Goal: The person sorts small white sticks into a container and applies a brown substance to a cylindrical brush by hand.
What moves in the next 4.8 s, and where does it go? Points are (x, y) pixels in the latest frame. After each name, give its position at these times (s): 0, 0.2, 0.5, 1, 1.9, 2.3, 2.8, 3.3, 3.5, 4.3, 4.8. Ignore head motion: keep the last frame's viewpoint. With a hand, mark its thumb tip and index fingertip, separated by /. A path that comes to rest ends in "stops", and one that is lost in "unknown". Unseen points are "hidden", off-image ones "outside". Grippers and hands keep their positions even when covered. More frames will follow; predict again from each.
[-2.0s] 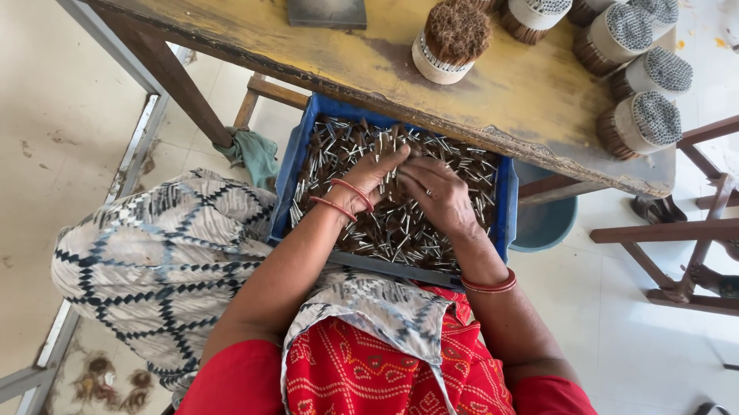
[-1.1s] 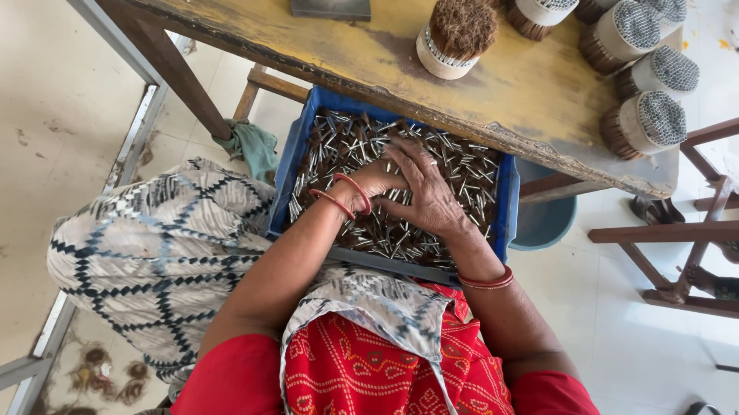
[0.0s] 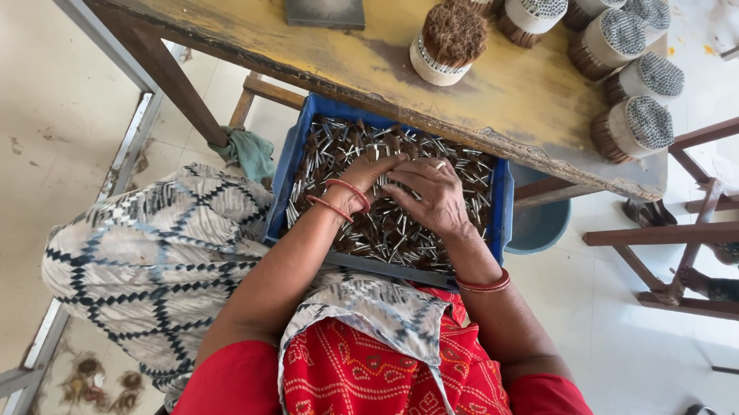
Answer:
left hand: (400, 156)/(402, 152) (404, 184)/(402, 154) (403, 176)/(402, 155) (405, 158)/(409, 151) (408, 185)/(405, 166) (400, 146)/(408, 149) (405, 168)/(410, 162) (402, 175)/(408, 162) (403, 175)/(410, 156) (410, 179)/(412, 164) (412, 189)/(422, 157)
right hand: (389, 192)/(393, 174) (398, 172)/(406, 138) (396, 179)/(394, 159) (418, 167)/(418, 156) (402, 175)/(400, 155) (413, 169)/(415, 158) (390, 184)/(395, 150) (401, 177)/(400, 164) (397, 177)/(396, 162) (384, 195)/(413, 129) (386, 205)/(392, 145)

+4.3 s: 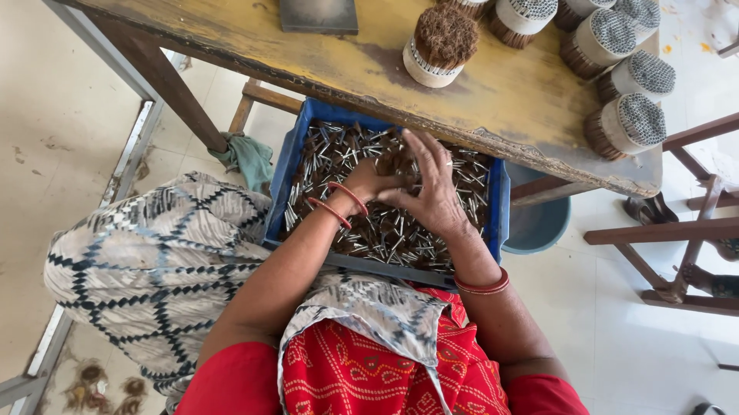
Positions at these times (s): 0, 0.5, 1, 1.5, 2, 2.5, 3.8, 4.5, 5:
handful of white sticks with brown bristle tips: (395, 168) (395, 181) (399, 183) (399, 180) (397, 162) (405, 180) (388, 162) (393, 178) (385, 173)
left hand: (408, 182)/(410, 167) (409, 191)/(419, 160) (414, 199)/(418, 187) (408, 179)/(406, 173) (410, 155)/(412, 155) (403, 185)/(409, 173) (404, 171)/(406, 156) (404, 180)/(414, 162) (400, 182)/(405, 172)
right hand: (381, 197)/(408, 132) (384, 207)/(388, 148) (385, 210)/(384, 154) (395, 180)/(393, 168) (404, 178)/(399, 171) (404, 182)/(406, 165) (393, 189)/(422, 130) (380, 194)/(406, 133) (385, 199)/(384, 146)

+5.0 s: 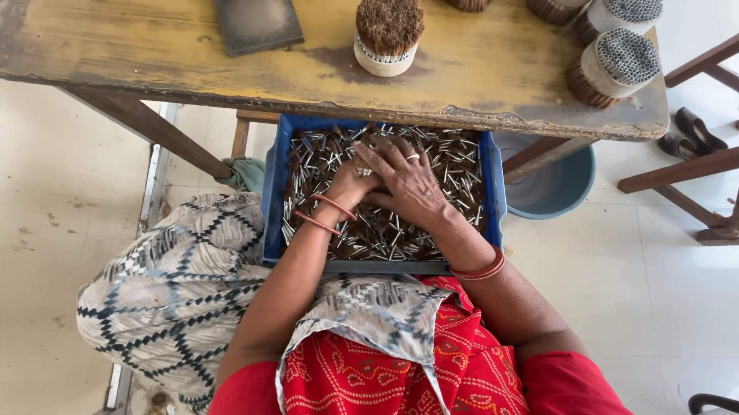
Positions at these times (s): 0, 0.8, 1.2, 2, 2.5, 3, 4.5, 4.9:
white-banded cylindrical bundle of brown bristles: (387, 36) (387, 36) (387, 36) (387, 36) (404, 31) (402, 37) (408, 36) (396, 28)
handful of white sticks with brown bristle tips: (368, 173) (386, 172) (472, 89) (437, 18) stops
small bunch of white sticks with brown bristle tips: hidden hidden hidden (511, 53) (417, 49) hidden hidden hidden
left hand: (386, 179)/(390, 167) (407, 183)/(402, 162) (453, 93)/(463, 74) (422, 66)/outside (418, 84)/outside (415, 80)/outside (431, 75)/outside (423, 70)/outside
right hand: (369, 202)/(354, 150) (410, 177)/(408, 162) (499, 80)/(498, 71) (511, 48)/(513, 41) (416, 56)/(409, 40) (420, 61)/(412, 47) (393, 83)/outside outside

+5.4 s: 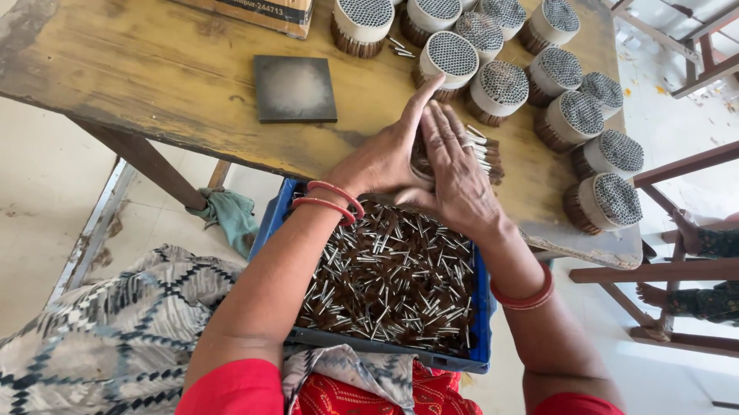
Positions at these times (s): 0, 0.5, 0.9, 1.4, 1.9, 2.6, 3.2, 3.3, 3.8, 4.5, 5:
white-banded cylindrical bundle of brown bristles: (426, 150) (425, 144) (421, 140) (416, 121) (422, 134) (422, 134) (420, 134) (419, 135) (422, 134) (425, 137) (426, 148)
white stick with brown bristle tip: hidden hidden hidden hidden hidden hidden hidden (449, 179) (452, 173) (456, 164) (440, 166)
left hand: (444, 189)/(429, 73) (445, 173)/(414, 63) (439, 189)/(422, 68) (438, 162)/(387, 53) (441, 172)/(422, 105) (441, 162)/(418, 85) (439, 156)/(416, 84) (438, 158)/(415, 85) (437, 162)/(417, 87) (439, 177)/(423, 85) (429, 183)/(443, 114)
right hand: (412, 189)/(450, 96) (498, 118)/(462, 86) (412, 172)/(449, 90) (445, 131)/(478, 64) (414, 168)/(438, 87) (465, 192)/(470, 183) (459, 188)/(461, 176) (456, 188)/(459, 173) (480, 191)/(483, 194) (470, 187)/(467, 189) (452, 170)/(444, 155)

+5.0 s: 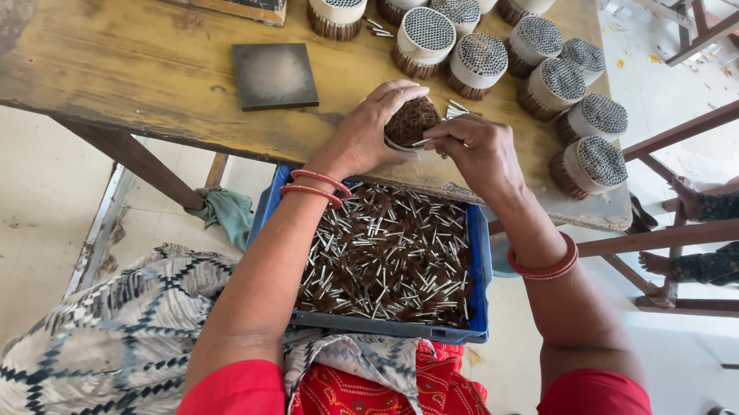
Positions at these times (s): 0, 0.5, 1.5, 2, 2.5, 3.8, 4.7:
white-banded cylindrical bundle of brown bristles: (411, 124) (407, 122) (407, 115) (409, 108) (409, 118) (405, 103) (404, 103)
left hand: (416, 160)/(425, 88) (421, 166)/(418, 68) (410, 130)/(401, 81) (400, 139)/(394, 66) (421, 150)/(418, 87) (424, 138)/(396, 45) (425, 139)/(398, 48)
right hand: (438, 145)/(429, 130) (433, 143)/(422, 142) (415, 142)/(414, 75) (410, 146)/(426, 75) (420, 151)/(412, 112) (442, 148)/(446, 135) (466, 151)/(472, 139)

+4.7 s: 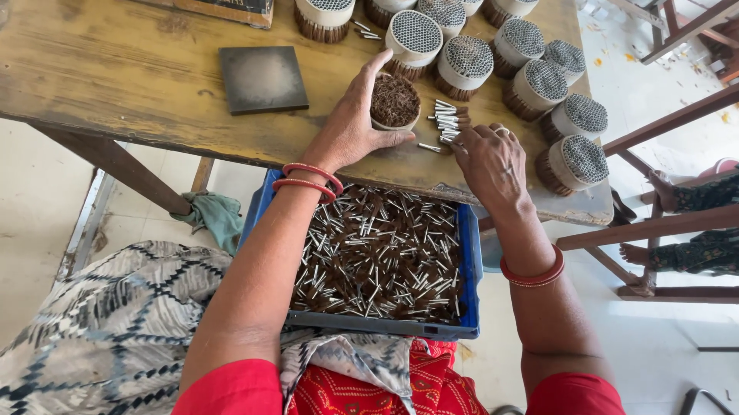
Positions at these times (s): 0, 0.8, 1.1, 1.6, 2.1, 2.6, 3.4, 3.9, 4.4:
white-banded cylindrical bundle of brown bristles: (394, 105) (394, 106) (392, 107) (395, 117) (401, 121) (399, 118) stops
left hand: (416, 141)/(386, 49) (414, 140)/(383, 46) (414, 142)/(384, 50) (412, 158)/(393, 52) (414, 164)/(414, 66) (417, 169)/(400, 56) (402, 130)/(390, 77) (391, 151)/(386, 74) (408, 149)/(394, 81)
right hand: (456, 151)/(462, 139) (432, 157)/(436, 159) (431, 161)/(432, 154) (426, 154)/(420, 137) (418, 146)/(408, 143) (407, 140)/(407, 138) (405, 144)/(400, 79) (395, 158)/(398, 77) (427, 129)/(425, 98)

